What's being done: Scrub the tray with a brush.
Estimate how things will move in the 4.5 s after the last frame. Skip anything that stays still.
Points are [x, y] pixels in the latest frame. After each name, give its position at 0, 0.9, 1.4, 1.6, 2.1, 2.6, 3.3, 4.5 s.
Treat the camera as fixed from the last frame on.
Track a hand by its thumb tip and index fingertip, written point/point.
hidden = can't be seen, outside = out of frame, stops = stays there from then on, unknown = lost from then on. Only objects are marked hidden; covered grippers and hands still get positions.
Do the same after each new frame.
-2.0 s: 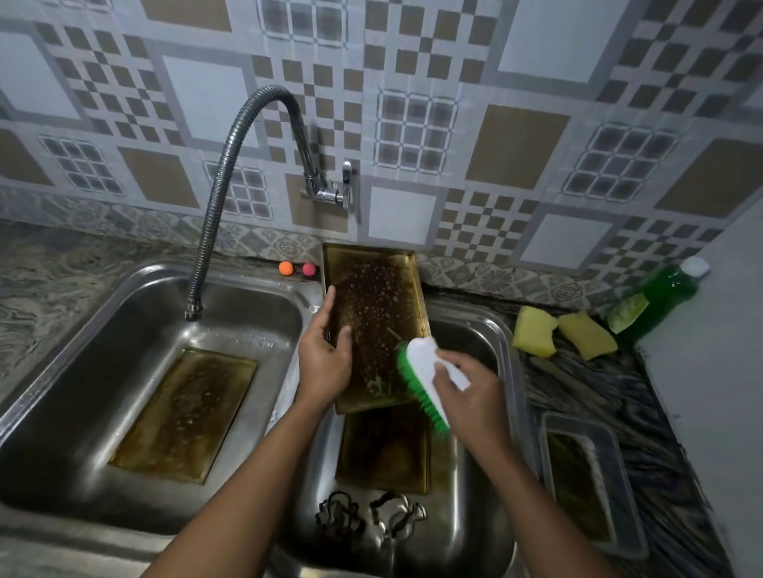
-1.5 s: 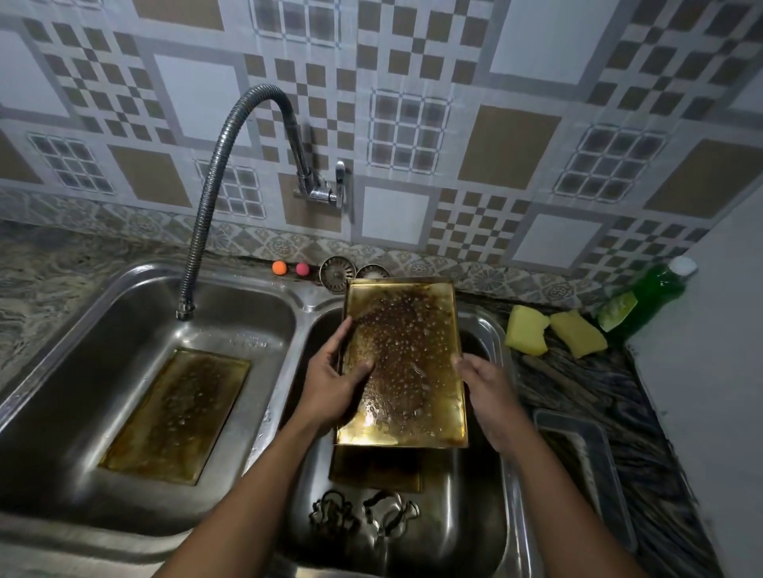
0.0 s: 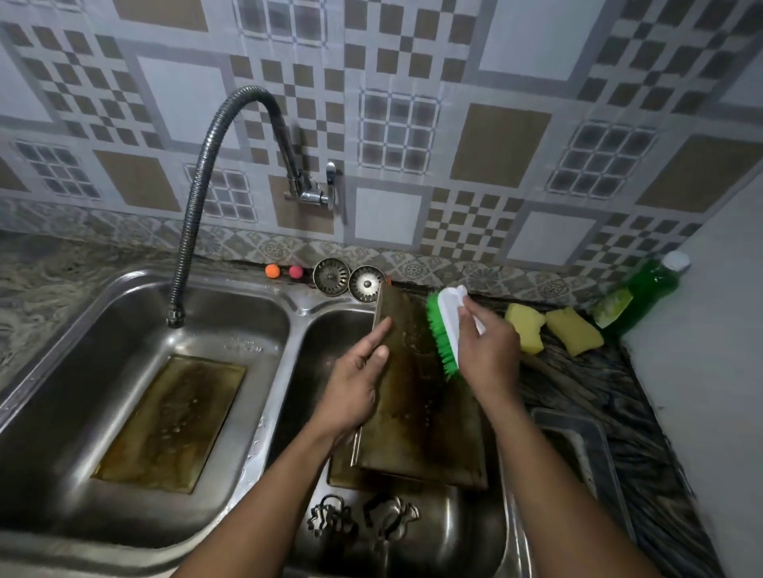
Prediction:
white scrub brush with green bristles: [449, 329] [419, 357] [409, 369] [435, 317] [418, 368] [427, 383] [438, 369] [401, 356]
stained golden metal tray: [420, 387] [394, 363] [384, 346] [427, 372] [377, 348] [376, 348] [393, 360] [354, 372]
left hand: [386, 349]/[389, 321] [359, 327]/[355, 302] [335, 311]/[340, 289] [378, 319]/[383, 301] [342, 323]/[328, 294] [339, 322]/[328, 293] [352, 327]/[345, 299] [285, 392]/[293, 356]
right hand: [463, 308]/[465, 300] [434, 340]/[435, 324] [424, 359]/[423, 335] [449, 299]/[451, 286] [433, 354]/[433, 335] [441, 369]/[443, 349] [446, 362]/[446, 335] [371, 372]/[381, 345]

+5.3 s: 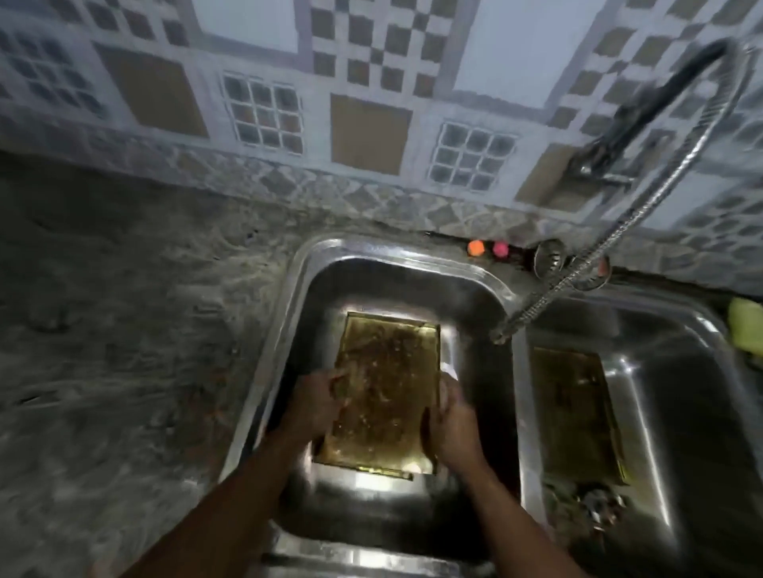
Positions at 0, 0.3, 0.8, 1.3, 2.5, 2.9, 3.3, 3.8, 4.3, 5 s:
white scrub brush with green bristles: [447, 384] [441, 391] [459, 371] [736, 418] outside outside outside outside outside [759, 341]
stained golden metal tray: [575, 412] [575, 412] [575, 412] [575, 412] [575, 412] [577, 415] [584, 413] [646, 375] [720, 371] [717, 376]
left hand: [343, 401]/[346, 376] [337, 408]/[337, 404] [381, 398]/[372, 361] [609, 432]/[592, 391] [555, 437]/[550, 417] [562, 427]/[551, 406] [585, 440]/[589, 396] [632, 423]/[669, 385] [724, 433]/[736, 383] [731, 380]/[717, 332]
right hand: [436, 407]/[434, 370] [428, 414]/[418, 401] [458, 381]/[466, 358] [751, 426]/[760, 406] outside outside outside outside outside outside

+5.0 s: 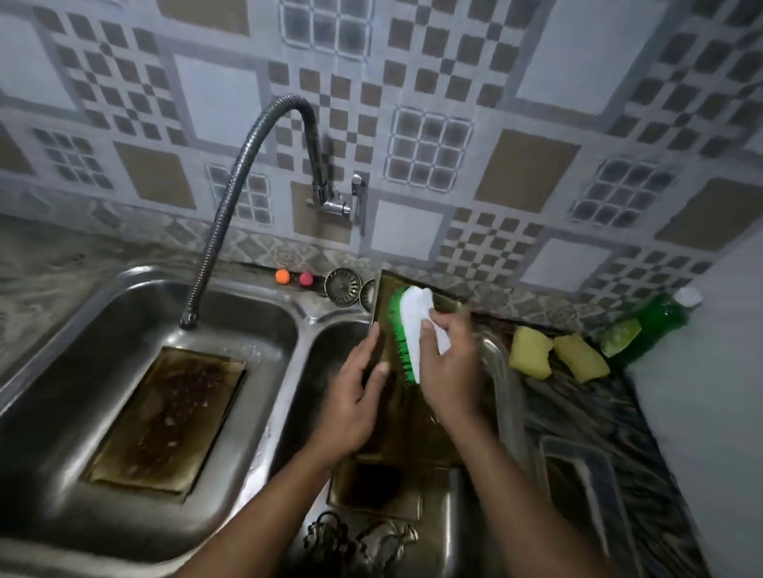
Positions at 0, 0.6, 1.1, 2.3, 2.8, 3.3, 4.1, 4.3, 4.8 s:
white scrub brush with green bristles: [415, 331] [397, 352] [403, 352] [454, 342] [435, 354] [452, 377] [471, 383] [476, 384] [415, 376]
stained golden metal tray: [412, 372] [406, 360] [401, 335] [422, 346] [418, 346] [405, 327] [405, 368] [411, 377] [388, 387]
left hand: [386, 364]/[378, 323] [378, 352]/[368, 314] [373, 330]/[363, 291] [392, 331]/[384, 294] [385, 335]/[380, 302] [380, 320]/[366, 283] [386, 385]/[355, 320] [397, 381]/[365, 321] [400, 362]/[389, 326]
right hand: [426, 321]/[424, 316] [413, 338]/[409, 339] [421, 340]/[418, 338] [466, 328]/[462, 325] [450, 336]/[445, 337] [465, 363]/[464, 359] [469, 369]/[472, 343] [459, 378]/[464, 354] [412, 391]/[405, 365]

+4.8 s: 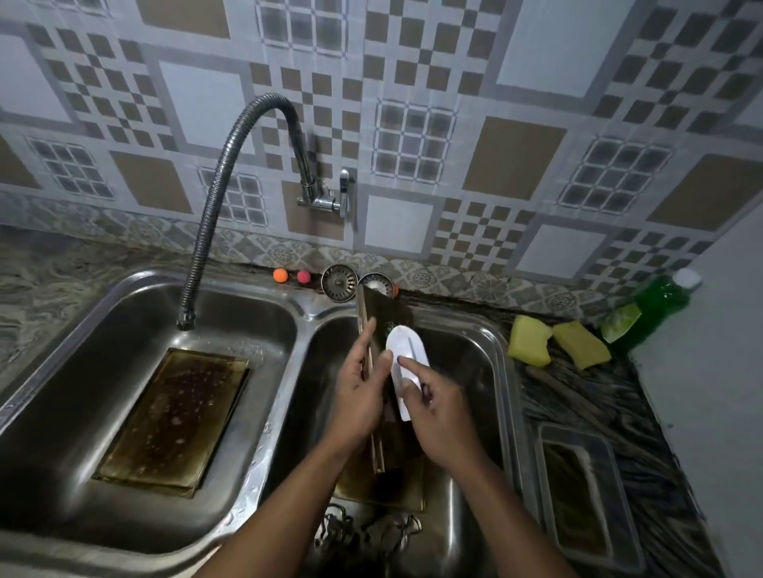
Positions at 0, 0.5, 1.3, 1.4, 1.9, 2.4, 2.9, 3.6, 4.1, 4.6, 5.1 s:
white scrub brush with green bristles: [408, 367] [402, 358] [437, 327] [398, 337] [397, 356] [407, 353] [445, 318] [472, 370] [479, 382] [269, 374] [210, 388]
stained golden metal tray: [384, 379] [402, 377] [419, 381] [405, 362] [400, 362] [398, 362] [436, 396] [432, 399] [403, 411] [230, 404] [167, 408]
left hand: [391, 353]/[380, 318] [376, 346]/[368, 309] [396, 336]/[389, 303] [378, 318]/[375, 292] [366, 321]/[365, 295] [363, 323]/[360, 296] [403, 345]/[405, 315] [400, 351]/[410, 323] [369, 398]/[368, 351] [157, 417]/[180, 382] [100, 418]/[120, 399]
right hand: [404, 382]/[397, 356] [415, 341]/[413, 325] [455, 308]/[455, 297] [418, 316]/[415, 300] [412, 339]/[410, 324] [425, 338]/[422, 324] [464, 295]/[461, 286] [426, 393]/[440, 349] [442, 415]/[453, 369] [242, 398]/[246, 380] [171, 397]/[183, 393]

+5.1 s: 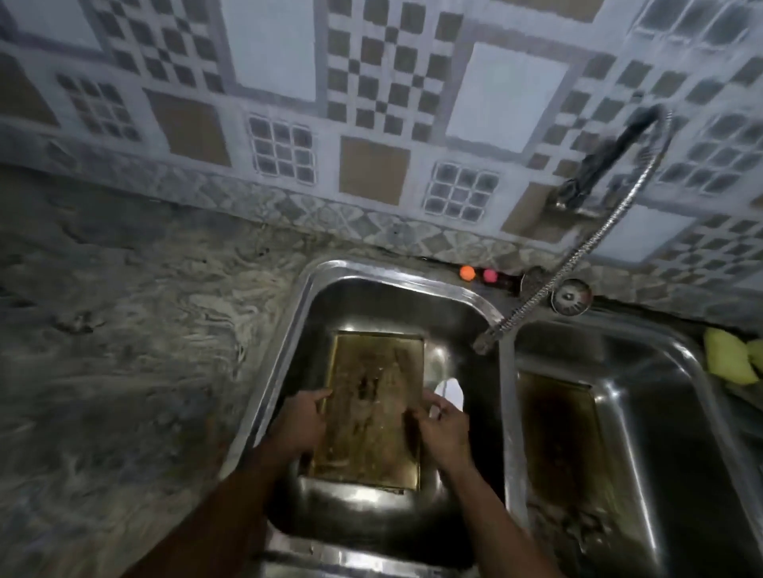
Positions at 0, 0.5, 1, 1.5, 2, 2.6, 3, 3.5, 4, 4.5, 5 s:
white scrub brush with green bristles: [447, 399] [440, 403] [599, 391] outside outside outside outside outside outside [708, 368] [718, 381]
stained golden metal tray: [560, 439] [560, 439] [560, 439] [560, 439] [560, 439] [583, 441] [612, 433] [687, 405] [714, 400] [730, 427] [740, 435]
left hand: [331, 421]/[335, 400] [354, 408]/[344, 401] [509, 408]/[503, 376] [603, 470]/[587, 449] [568, 477]/[551, 465] [543, 460]/[537, 433] [577, 443]/[586, 408] [630, 445]/[661, 401] [651, 431]/[684, 387] [686, 420]/[670, 373] [700, 435]/[671, 380]
right hand: [410, 406]/[413, 400] [411, 411]/[416, 398] [607, 402]/[617, 382] outside outside outside outside outside outside [733, 358]/[716, 338] [742, 371]/[728, 353]

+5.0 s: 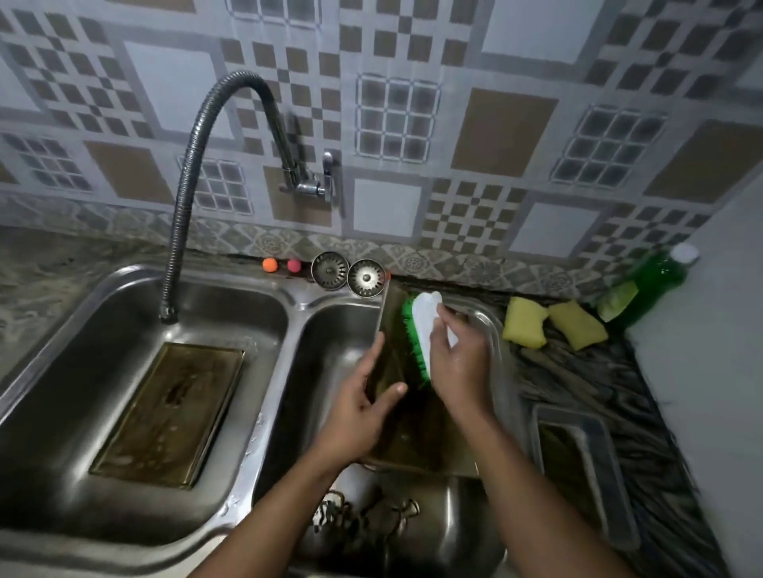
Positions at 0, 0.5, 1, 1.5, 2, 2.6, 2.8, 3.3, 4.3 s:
white scrub brush with green bristles: [426, 334] [409, 330] [386, 346] [385, 375] [402, 387] [466, 354] [464, 370] [452, 369] [435, 339]
stained golden metal tray: [423, 381] [414, 367] [402, 340] [396, 334] [386, 327] [364, 339] [384, 357] [416, 357] [424, 392]
left hand: [399, 387]/[381, 337] [405, 372]/[378, 317] [400, 361]/[367, 304] [371, 321]/[351, 293] [333, 315]/[344, 299] [337, 337]/[321, 305] [343, 350]/[341, 325] [429, 368]/[412, 320] [397, 368]/[391, 328]
right hand: [440, 320]/[439, 306] [424, 320]/[423, 303] [398, 337]/[395, 319] [398, 365]/[391, 345] [414, 377]/[406, 353] [474, 354]/[477, 329] [465, 360]/[459, 344] [434, 388]/[437, 369] [450, 320]/[451, 308]

